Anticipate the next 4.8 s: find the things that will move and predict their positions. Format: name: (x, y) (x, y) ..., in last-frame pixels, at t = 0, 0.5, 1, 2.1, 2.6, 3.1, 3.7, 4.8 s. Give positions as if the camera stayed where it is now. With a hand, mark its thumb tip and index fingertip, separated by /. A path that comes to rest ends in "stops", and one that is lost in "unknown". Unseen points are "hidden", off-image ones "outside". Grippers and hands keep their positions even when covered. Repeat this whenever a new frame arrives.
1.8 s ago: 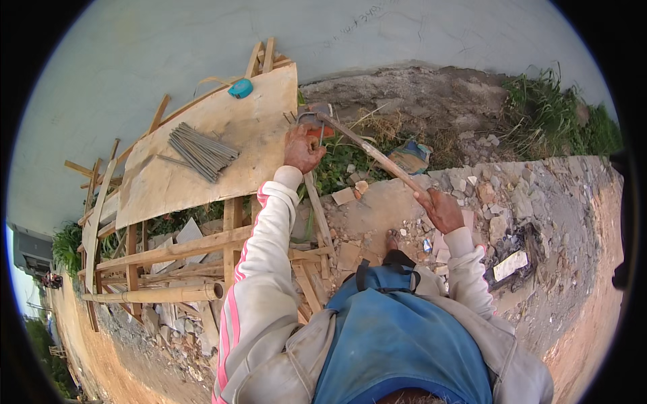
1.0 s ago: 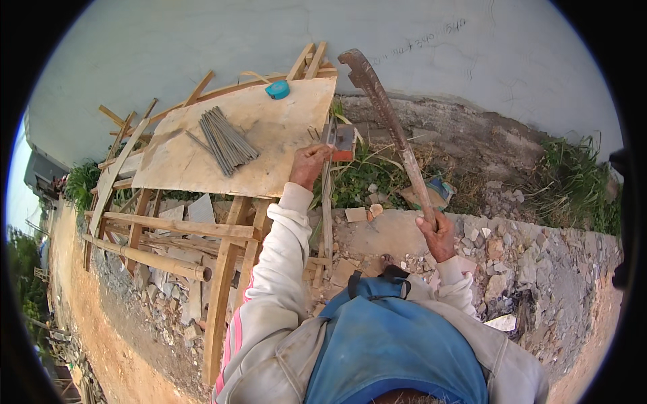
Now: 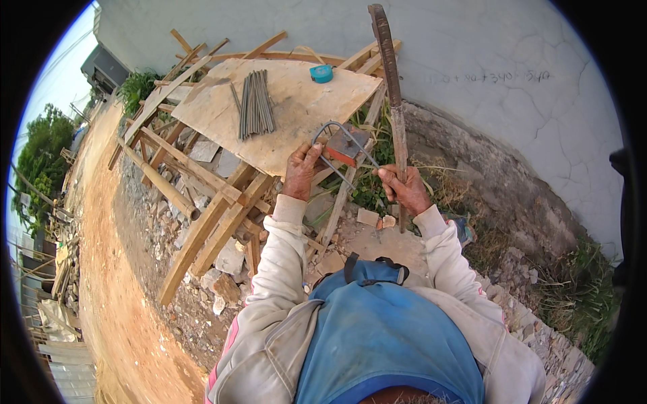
long rusty rebar bending bar: (398, 126) (358, 112) (358, 112) (434, 157) (430, 156) (433, 157) (430, 185) (416, 204)
left hand: (317, 145)/(323, 141) (316, 136)/(314, 136) (320, 143)/(319, 136) (323, 145)/(323, 139) (324, 145)/(323, 139) (323, 143)/(323, 138) (341, 156)/(327, 140) (350, 167)/(335, 144)
right hand: (379, 171)/(375, 176) (369, 154)/(373, 160) (372, 157)/(375, 163) (460, 161)/(471, 160) (461, 155)/(468, 155) (465, 161)/(470, 161) (450, 201)/(467, 206) (430, 238)/(448, 256)

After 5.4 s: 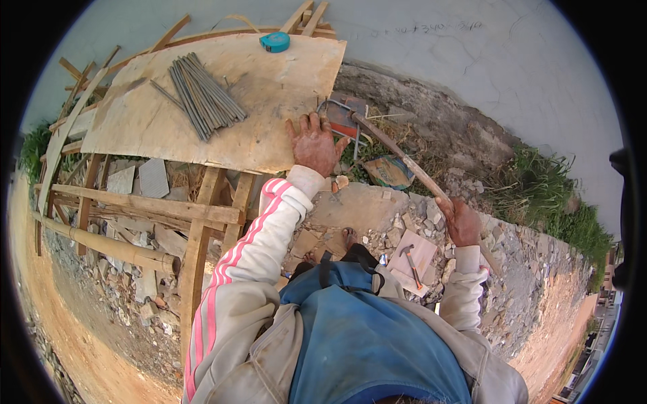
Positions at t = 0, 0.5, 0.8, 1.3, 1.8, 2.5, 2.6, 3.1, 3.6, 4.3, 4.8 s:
long rusty rebar bending bar: (417, 170) (410, 181) (411, 184) (402, 185) (381, 137) (379, 86) (373, 83) (359, 76) (357, 86) (409, 115) (408, 110)
left hand: (345, 139)/(322, 121) (354, 149)/(323, 120) (350, 148)/(326, 120) (345, 144)/(326, 122) (316, 117)/(308, 107) (313, 119)/(307, 117) (314, 126)/(306, 124) (313, 124)/(306, 122) (312, 123)/(306, 115) stops
right hand: (437, 200)/(449, 210) (423, 212)/(436, 223) (421, 212)/(434, 224) (411, 219)/(424, 233) (373, 179)/(374, 188) (365, 124)/(363, 126) (366, 121)/(367, 125) (363, 116)/(364, 120) (360, 120)/(362, 124) (426, 131)/(434, 136) (432, 116)/(440, 113)

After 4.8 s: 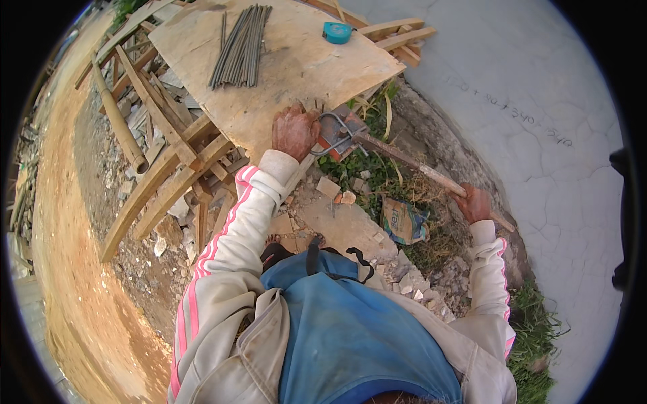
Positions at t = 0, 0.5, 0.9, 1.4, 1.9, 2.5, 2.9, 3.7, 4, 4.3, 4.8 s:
long rusty rebar bending bar: (430, 172) (431, 154) (431, 148) (427, 154) (428, 162) (408, 203) (421, 205) (419, 206) (391, 227) (394, 221) (360, 232)
bent steel rebar stirrup: (336, 133) (334, 132) (334, 133) (332, 132) (331, 131) (332, 130) (336, 132) (338, 132) (343, 131) (343, 132) (349, 135)
left hand: (314, 123)/(317, 114) (313, 124)/(316, 112) (312, 124)/(315, 113) (311, 124)/(315, 112) (313, 120)/(316, 109) (316, 121)/(318, 114) (321, 118)/(321, 114) (323, 117)/(324, 111) (327, 118)/(327, 112) (330, 117)/(330, 111) (332, 121)/(335, 115)
right hand: (449, 193)/(461, 196) (456, 163)/(466, 164) (458, 153)/(468, 153) (452, 155)/(463, 162) (453, 165)/(461, 173) (421, 232)/(435, 240) (424, 223)/(442, 228) (421, 229)/(440, 237) (388, 255)/(406, 270) (395, 261)/(407, 269) (352, 272)/(358, 286)

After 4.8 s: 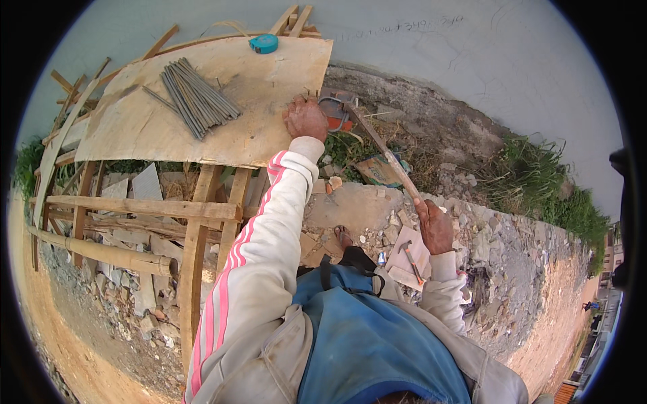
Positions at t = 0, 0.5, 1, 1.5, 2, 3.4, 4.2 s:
long rusty rebar bending bar: (398, 170) (405, 161) (406, 169) (397, 181) (382, 185) (416, 85) (387, 78)
right hand: (420, 197)/(426, 209) (433, 191)/(440, 208) (455, 233)/(456, 252) (436, 248)/(439, 269) (411, 258)/(410, 275) (443, 165)/(437, 182) (432, 144)/(430, 161)

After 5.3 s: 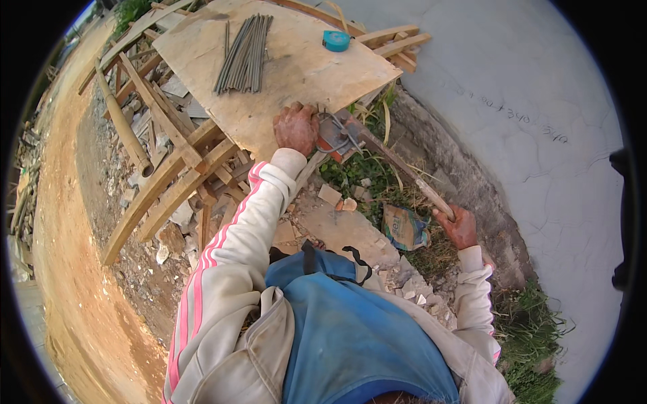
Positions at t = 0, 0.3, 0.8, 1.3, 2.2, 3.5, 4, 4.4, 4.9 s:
long rusty rebar bending bar: (422, 185) (427, 170) (430, 157) (426, 164) (404, 201) (380, 223) (348, 245) (326, 272) (321, 272)
bent steel rebar stirrup: (336, 133) (333, 131) (332, 132) (332, 133) (330, 130) (350, 129) (351, 127) (347, 116) (349, 113)
left hand: (314, 117)/(313, 111) (315, 115)/(312, 110) (314, 115)/(312, 110) (315, 116)/(311, 112) (316, 113)/(312, 110) (327, 113)/(325, 108) (332, 113)/(331, 108) (329, 109)/(328, 102) (331, 100)/(330, 96)
right hand: (435, 213)/(443, 215) (445, 186)/(454, 188) (449, 164)/(459, 165) (444, 168)/(456, 173) (417, 225)/(431, 231) (386, 297)/(389, 315) (325, 332)/(332, 348) (303, 318)/(313, 335) (302, 312)/(311, 330)

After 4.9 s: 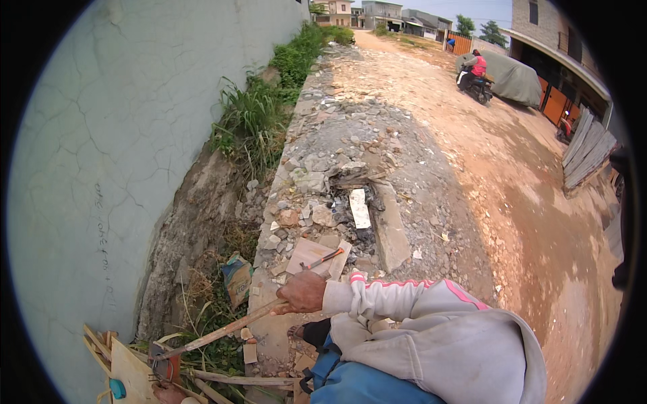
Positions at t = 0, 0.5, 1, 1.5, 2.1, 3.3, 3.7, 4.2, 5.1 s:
long rusty rebar bending bar: (238, 324) (212, 321) (201, 299) (209, 318) (155, 310) (159, 312) (268, 322) hidden hidden
bent steel rebar stirrup: (162, 366) (165, 364) (166, 365) (150, 365) (261, 381) (381, 377) (388, 385) (388, 385) hidden
left hand: (159, 381)/(158, 383) (164, 378)/(163, 381) (164, 381)/(166, 381) (155, 384)/(156, 382) (262, 376)/(267, 377) (376, 364)/(380, 363) (392, 375)/(395, 375) (386, 370)/(387, 368) (240, 401)/(238, 399)
right hand: (276, 315)/(295, 297) (278, 287)/(293, 274) (251, 300)/(258, 294) (241, 299)/(247, 294) (166, 293)/(167, 289) (164, 294)/(162, 285) (260, 308)/(258, 299) (265, 298)/(262, 289) (265, 297)/(267, 290)

